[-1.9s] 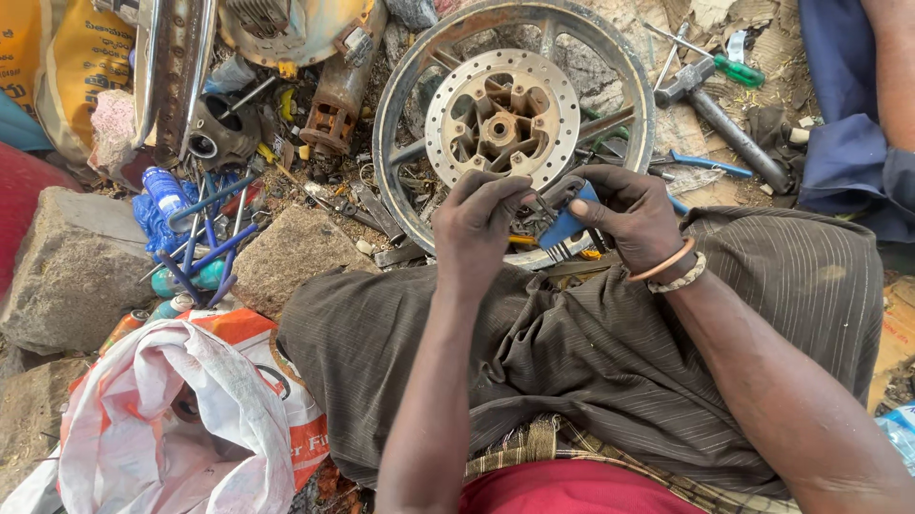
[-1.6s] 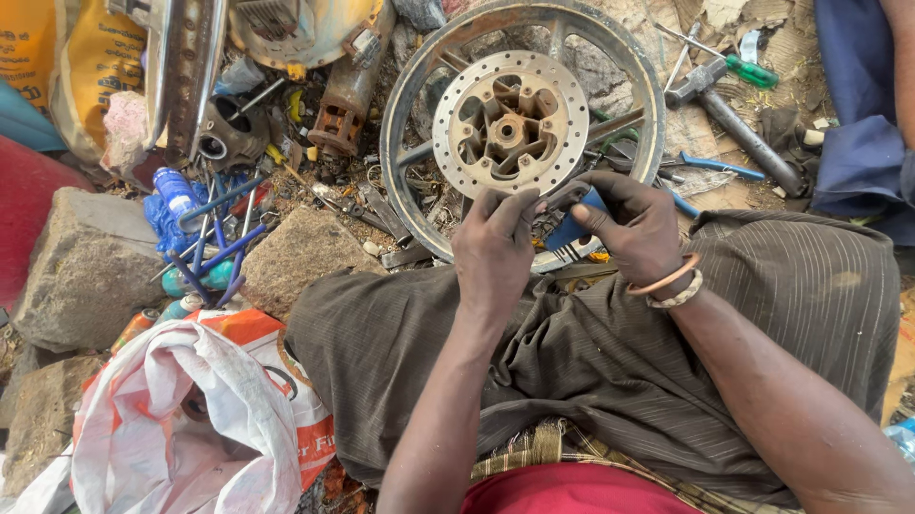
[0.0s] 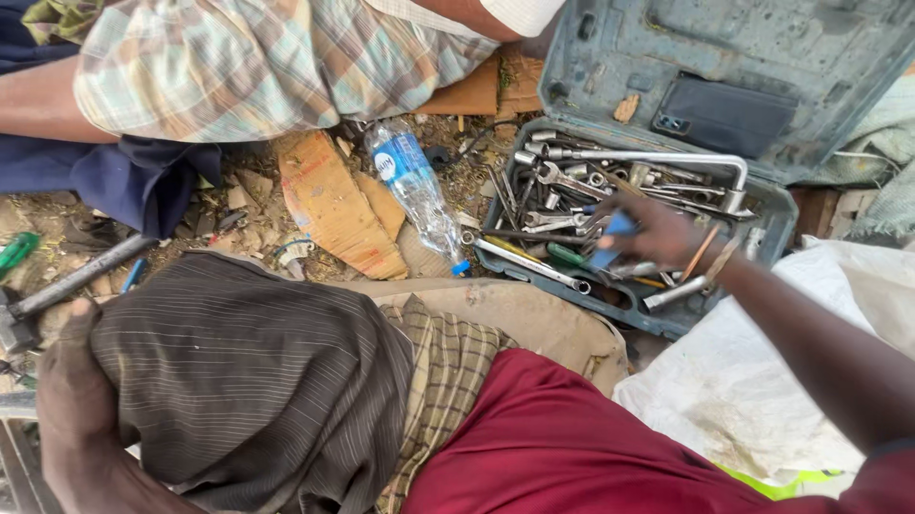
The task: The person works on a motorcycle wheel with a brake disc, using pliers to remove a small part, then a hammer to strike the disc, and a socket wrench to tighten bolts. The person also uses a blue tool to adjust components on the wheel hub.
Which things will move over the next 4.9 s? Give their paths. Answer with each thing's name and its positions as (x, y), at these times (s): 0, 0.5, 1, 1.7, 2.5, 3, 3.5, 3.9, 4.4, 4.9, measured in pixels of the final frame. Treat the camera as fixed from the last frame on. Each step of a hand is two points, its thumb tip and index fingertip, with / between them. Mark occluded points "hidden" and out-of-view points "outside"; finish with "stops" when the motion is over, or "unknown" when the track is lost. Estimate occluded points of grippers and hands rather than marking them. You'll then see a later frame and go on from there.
hex key set in blue holder: (612, 241) (655, 242) (655, 242) hidden hidden hidden hidden hidden hidden hidden
L-shaped hex key: hidden hidden hidden (217, 409) (204, 407) (212, 396) (214, 399) (152, 431) (89, 465) (91, 471)
left hand: (76, 306)/(109, 318) (88, 296)/(113, 309) (106, 286)/(118, 291) outside outside outside/(85, 504) outside/(89, 502) outside outside outside
right hand: (598, 250)/(595, 220) (581, 151)/(571, 139) (561, 134)/(566, 124) (171, 486)/(149, 468) (153, 501)/(145, 476) (163, 480)/(154, 465) (165, 487)/(154, 464) outside outside outside

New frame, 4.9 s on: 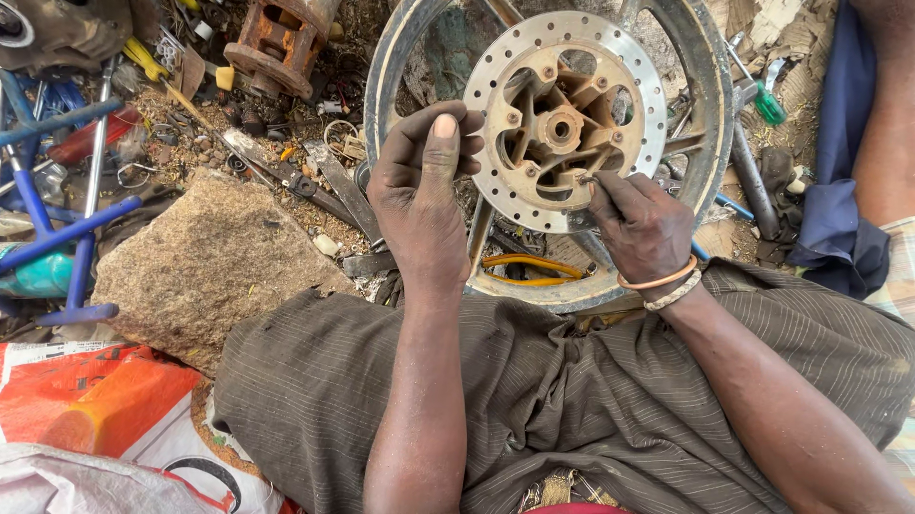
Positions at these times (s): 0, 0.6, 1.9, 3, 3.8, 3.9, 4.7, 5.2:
L-shaped hex key: (592, 180) (591, 178) (588, 176) hidden (592, 197) stops
flat dark metal bar: (345, 191) (345, 191) (345, 191) hidden (327, 171) (327, 174) (415, 142) (694, 177)
left hand: (446, 127)/(456, 110) (448, 128)/(454, 111) (469, 124)/(480, 112) (420, 115)/(422, 113) (359, 193)/(339, 202) (352, 187)/(327, 194) (435, 175)/(394, 145) (613, 253)/(594, 247)
right hand: (594, 190)/(601, 175) (596, 189)/(599, 173) (585, 185)/(597, 192) (699, 200)/(706, 188) (685, 156)/(694, 136) (703, 157)/(713, 135) (744, 179)/(740, 155) (672, 209)/(654, 198)

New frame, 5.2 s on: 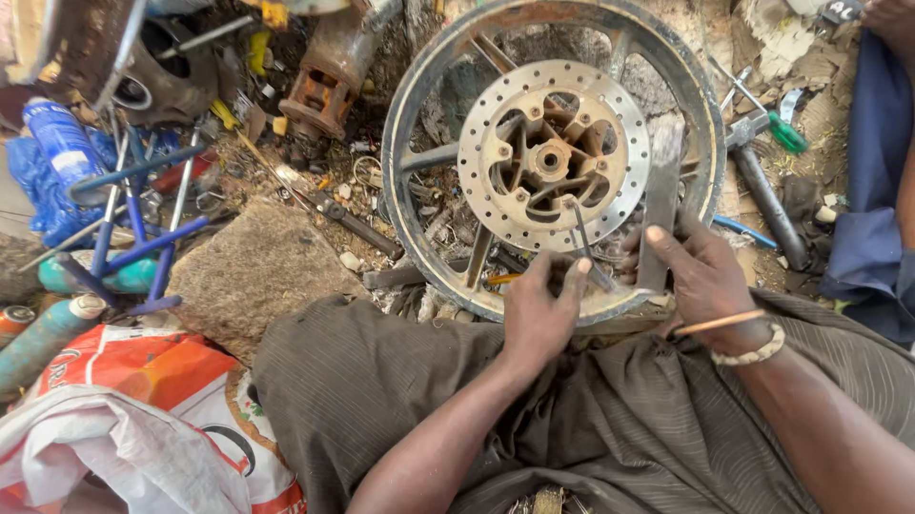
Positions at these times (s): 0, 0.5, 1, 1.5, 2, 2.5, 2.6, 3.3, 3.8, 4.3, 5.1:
flat dark metal bar: (659, 203) (602, 213) (601, 212) (629, 204) (604, 203) (599, 211) (604, 206) (633, 206) (618, 204) (709, 158) (686, 272)
left hand: (593, 274)/(582, 269) (601, 254)/(611, 275) (599, 249)/(615, 273) (598, 247)/(617, 272) (600, 247)/(617, 271) (599, 246)/(617, 270) (599, 247)/(616, 272) (597, 246)/(615, 273) (596, 246)/(613, 271) (589, 248)/(606, 269) (547, 237)/(577, 265)
right hand: (645, 233)/(635, 224) (628, 233)/(631, 211) (626, 235)/(631, 212) (630, 227)/(635, 207) (632, 229)/(636, 206) (631, 229)/(630, 210) (632, 229)/(635, 207) (642, 224)/(640, 211) (641, 224)/(644, 203) (716, 195)/(729, 179) (745, 205)/(748, 210)

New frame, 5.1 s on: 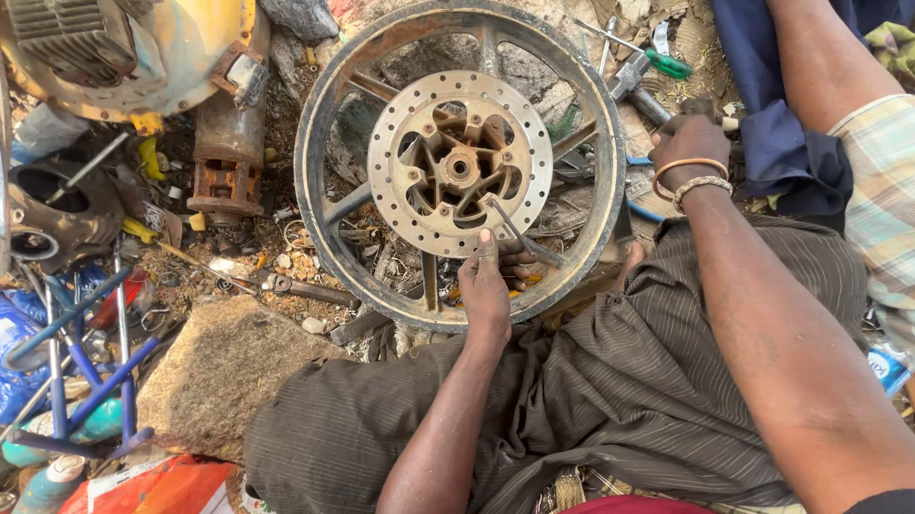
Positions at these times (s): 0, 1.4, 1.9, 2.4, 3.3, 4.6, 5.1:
silver tubular socket wrench: hidden outside outside outside (831, 377) (535, 252) (506, 236)
right hand: (650, 139)/(655, 141) outside outside outside (796, 311)/(707, 283) (531, 258)/(543, 231) (505, 246)/(510, 192)

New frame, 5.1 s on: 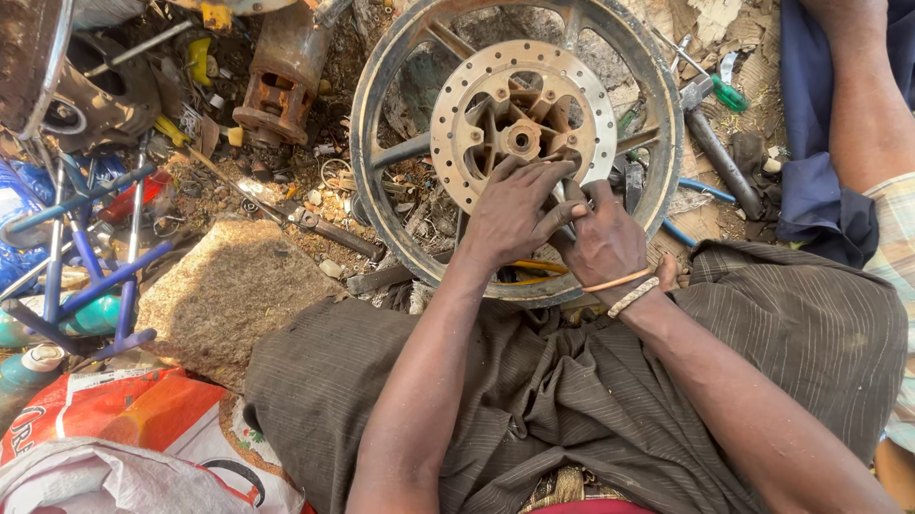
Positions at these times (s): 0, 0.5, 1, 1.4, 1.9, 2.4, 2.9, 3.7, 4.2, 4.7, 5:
motorcycle wheel with brake disc: (522, 140) (522, 140) (522, 140) (517, 145) (509, 140) (504, 144) (490, 145) (476, 108) (469, 117) (474, 120) (477, 116)
silver tubular socket wrench: (566, 223) (573, 217) (573, 212) (580, 204) (591, 210) (627, 186) (629, 232) (585, 199) (562, 218) (575, 206) (541, 176)
left hand: (580, 206)/(568, 160) (576, 240)/(567, 172) (580, 244)/(553, 190) (588, 231)/(573, 157) (598, 228)/(588, 155) (614, 262)/(636, 187) (624, 243)/(605, 214) (589, 205)/(558, 171) (564, 232)/(544, 185) (556, 216)/(547, 167) (548, 206)/(530, 182)
right hand: (550, 236)/(568, 184) (581, 252)/(598, 177) (584, 246)/(593, 161) (589, 230)/(593, 152) (589, 240)/(592, 191) (639, 181)/(638, 170) (656, 127)/(665, 149) (656, 174)/(683, 120) (612, 210)/(637, 158) (570, 213)/(582, 171) (562, 205)/(558, 161)

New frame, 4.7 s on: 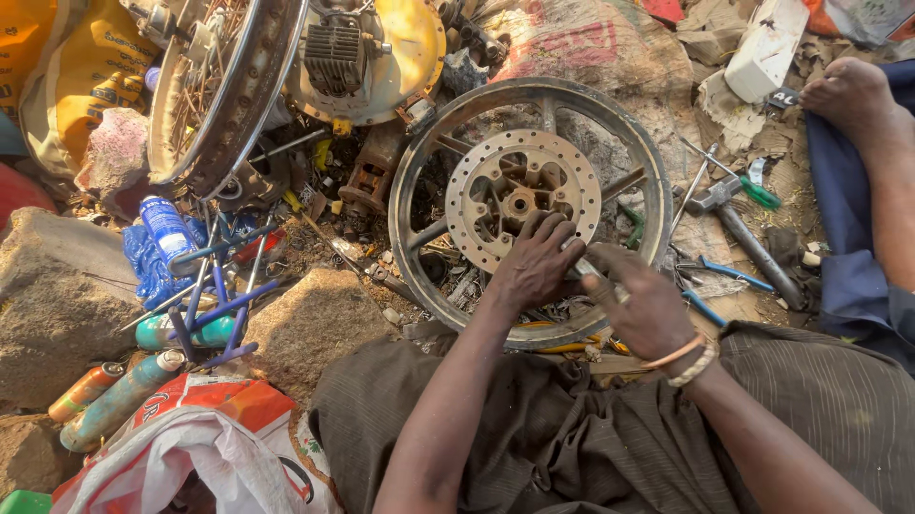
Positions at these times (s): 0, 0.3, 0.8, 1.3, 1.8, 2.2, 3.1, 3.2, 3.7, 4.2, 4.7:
motorcycle wheel with brake disc: (520, 204) (520, 205) (520, 188) (515, 192) (516, 193) (511, 194) (511, 196) (512, 197) (508, 229) (510, 224) (509, 232)
L-shaped hex key: hidden hidden (558, 208) (556, 210) (553, 208) (549, 210) (552, 210) (551, 211) (553, 234) stops
silver tubular socket wrench: (599, 277) (571, 249) (584, 226) (580, 226) (572, 223) (569, 224) (573, 222) (573, 222) (561, 159) (577, 168) (572, 175)
left hand: (583, 285)/(575, 243) (574, 275)/(559, 254) (564, 323)/(558, 330) (588, 334)/(554, 324) (567, 327)/(564, 322) (561, 328)/(558, 322) (559, 330)/(558, 322) (560, 332)/(558, 322) (527, 378)/(526, 367) (524, 368)/(528, 357) (520, 377)/(527, 359)
right hand: (593, 281)/(605, 248) (587, 275)/(585, 239) (598, 246)/(602, 223) (570, 241)/(591, 221) (556, 251)/(584, 214) (547, 242)/(573, 200) (556, 236)/(570, 194) (555, 238)/(568, 198) (542, 164)/(543, 137) (672, 147)/(672, 143) (587, 186)/(583, 186)

